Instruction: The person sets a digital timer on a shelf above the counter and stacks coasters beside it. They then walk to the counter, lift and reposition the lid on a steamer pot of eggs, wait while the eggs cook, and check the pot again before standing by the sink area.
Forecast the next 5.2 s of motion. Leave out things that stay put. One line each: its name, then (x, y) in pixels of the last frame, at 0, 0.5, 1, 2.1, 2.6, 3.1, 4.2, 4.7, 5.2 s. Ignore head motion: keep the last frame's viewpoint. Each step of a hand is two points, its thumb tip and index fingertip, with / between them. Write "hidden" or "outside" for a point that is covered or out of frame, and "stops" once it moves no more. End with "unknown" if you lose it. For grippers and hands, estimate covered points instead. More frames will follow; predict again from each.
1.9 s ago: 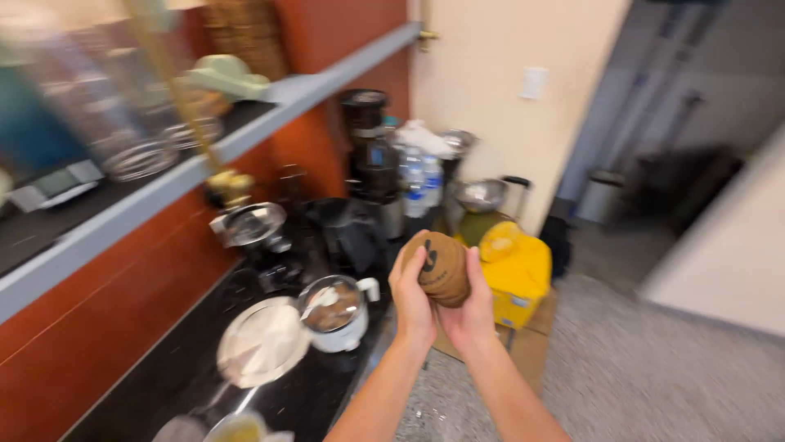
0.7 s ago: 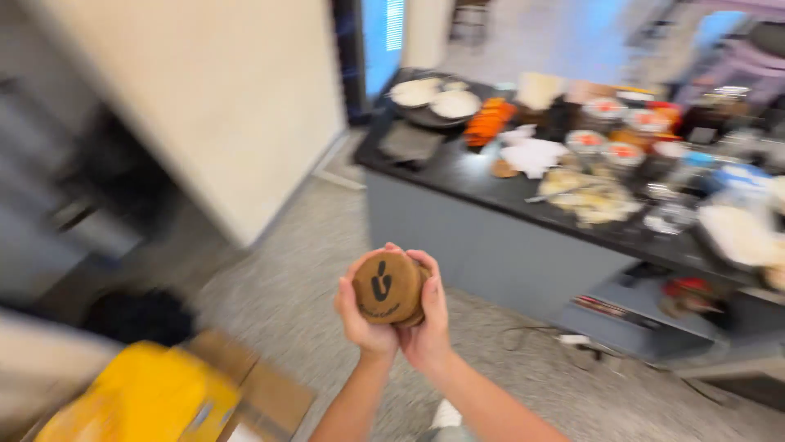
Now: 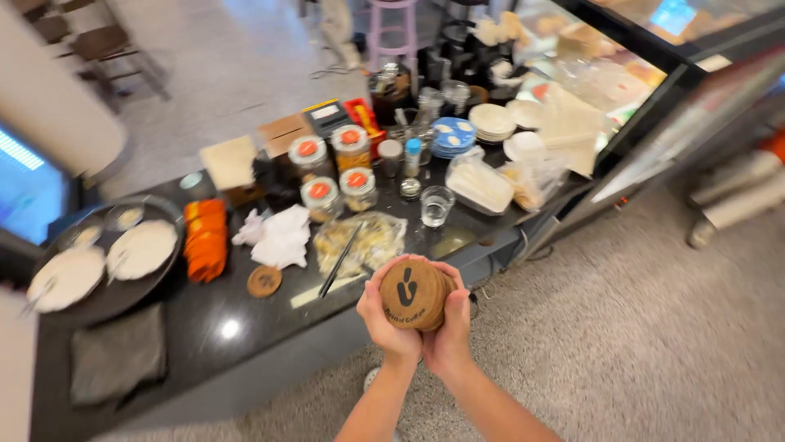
stack of round brown coasters: (413, 292) (467, 195) (527, 147) (516, 110) (497, 80) (481, 74) (483, 75) (491, 68) (491, 70)
left hand: (366, 282)/(402, 258) (436, 158)/(470, 157) (520, 121)/(529, 111) (521, 94)/(497, 90) (525, 79)/(492, 57) (500, 72)/(478, 54) (491, 77)/(494, 54) (504, 77)/(499, 52) (634, 104)/(626, 106)
right hand: (467, 293)/(436, 266) (518, 195)/(494, 186) (575, 134)/(541, 130) (534, 96)/(523, 102) (516, 71)/(508, 75) (494, 65)/(492, 73) (493, 75)/(486, 77) (528, 75)/(519, 81) (618, 136)/(607, 136)

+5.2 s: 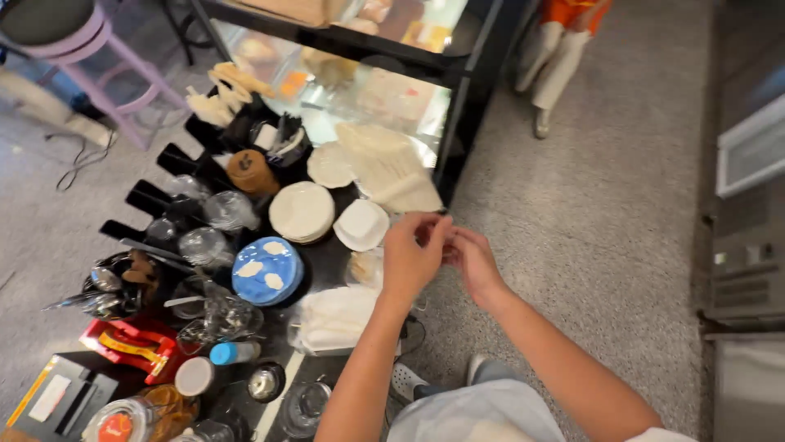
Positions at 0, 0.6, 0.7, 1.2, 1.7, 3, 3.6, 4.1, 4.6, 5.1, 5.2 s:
left hand: (447, 223)/(439, 221) outside outside outside outside outside unknown
right hand: (450, 233)/(438, 236) outside outside outside outside outside outside outside outside outside outside

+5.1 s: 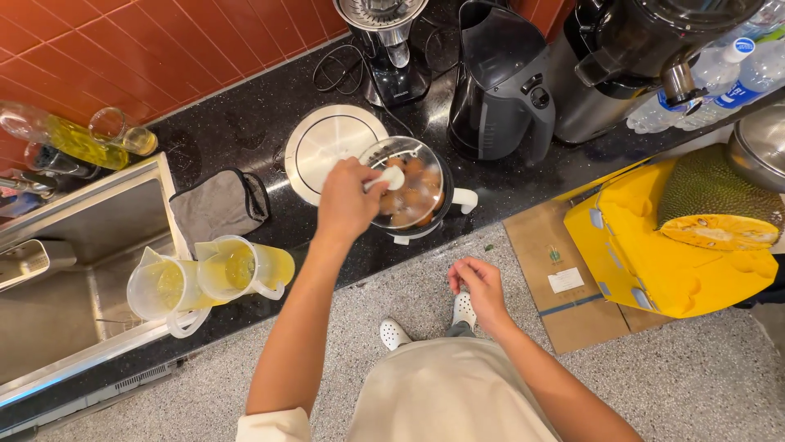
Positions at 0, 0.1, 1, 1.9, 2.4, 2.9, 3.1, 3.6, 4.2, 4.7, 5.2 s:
left hand: (384, 183)/(377, 178) (395, 191)/(388, 185) (399, 194)/(392, 186) (351, 343)/(351, 345) outside outside outside outside outside outside outside
right hand: (458, 265)/(451, 277) (460, 262)/(453, 273) (463, 268)/(457, 281) (382, 298)/(409, 313) outside outside outside outside outside outside outside

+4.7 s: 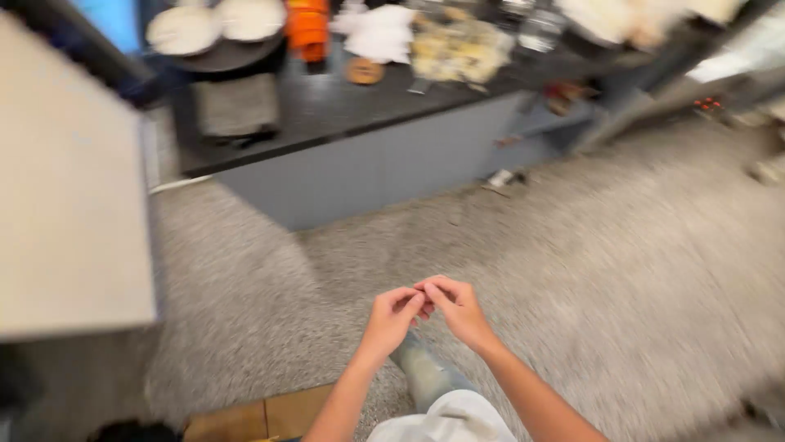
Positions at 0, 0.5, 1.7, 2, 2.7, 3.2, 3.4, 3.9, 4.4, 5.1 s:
left hand: (419, 296)/(428, 298) (232, 311)/(246, 310) (123, 185)/(130, 189) (95, 132)/(104, 136) (82, 41)/(88, 53) (109, 173)/(110, 182) (140, 222)/(140, 232) (214, 286)/(210, 298) (354, 405)/(343, 412) outside
right hand: (425, 289)/(415, 291) (215, 263)/(209, 268) (30, 132)/(24, 136) (56, 102)/(55, 102) (86, 42)/(78, 48) (125, 177)/(99, 190) (156, 223)/(133, 241) (211, 323)/(208, 321) outside outside

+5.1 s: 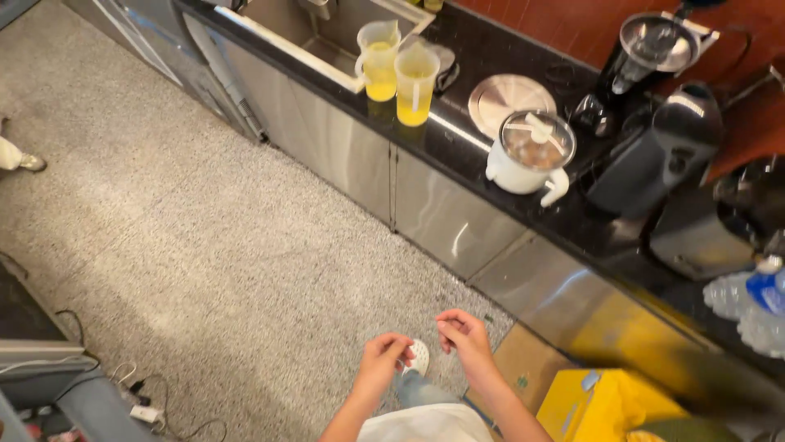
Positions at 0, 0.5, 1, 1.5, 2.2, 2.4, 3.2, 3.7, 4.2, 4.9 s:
clear plastic pitcher of yellow liquid: (379, 61) (379, 61) (379, 61) (387, 73) (389, 76) (390, 73) (390, 68) (386, 52) stops
clear plastic pitcher of yellow liquid: (416, 86) (416, 86) (416, 86) (422, 90) (422, 89) (422, 81) (422, 73) (423, 66) (417, 70) (417, 70)
left hand: (404, 340)/(413, 344) (406, 257)/(414, 267) (342, 100)/(346, 103) (368, 55)/(372, 73) (366, 62)/(365, 77) (366, 59)/(365, 73) (375, 60)/(378, 71) (368, 47)/(370, 60) (319, 110)/(327, 116) (295, 225)/(308, 226)
right hand: (441, 323)/(439, 322) (428, 214)/(423, 217) (412, 105)/(416, 102) (418, 90)/(406, 105) (410, 96)/(398, 108) (407, 83)/(394, 97) (395, 72)/(386, 86) (391, 70)/(388, 78) (357, 103)/(359, 101) (319, 176)/(321, 187)

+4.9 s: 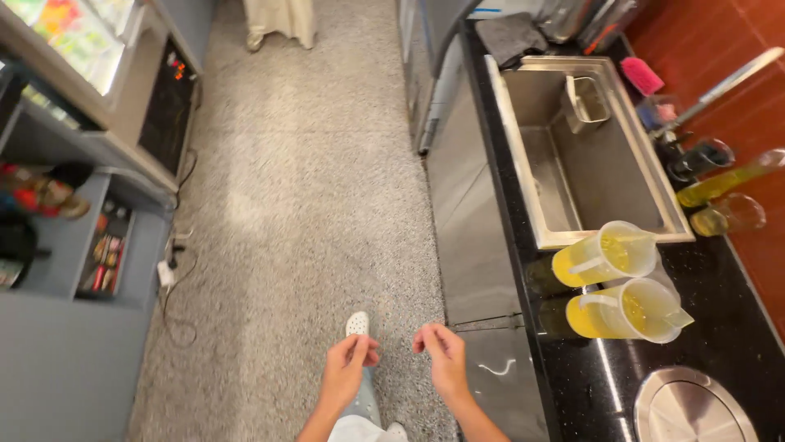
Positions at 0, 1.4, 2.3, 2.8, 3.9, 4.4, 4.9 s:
left hand: (365, 340)/(375, 348) (247, 261)/(266, 268) outside outside outside (421, 419)/(422, 423) (510, 318)/(505, 327)
right hand: (426, 329)/(419, 339) (276, 240)/(280, 256) outside outside outside (472, 409)/(470, 401) (556, 361)/(560, 348)

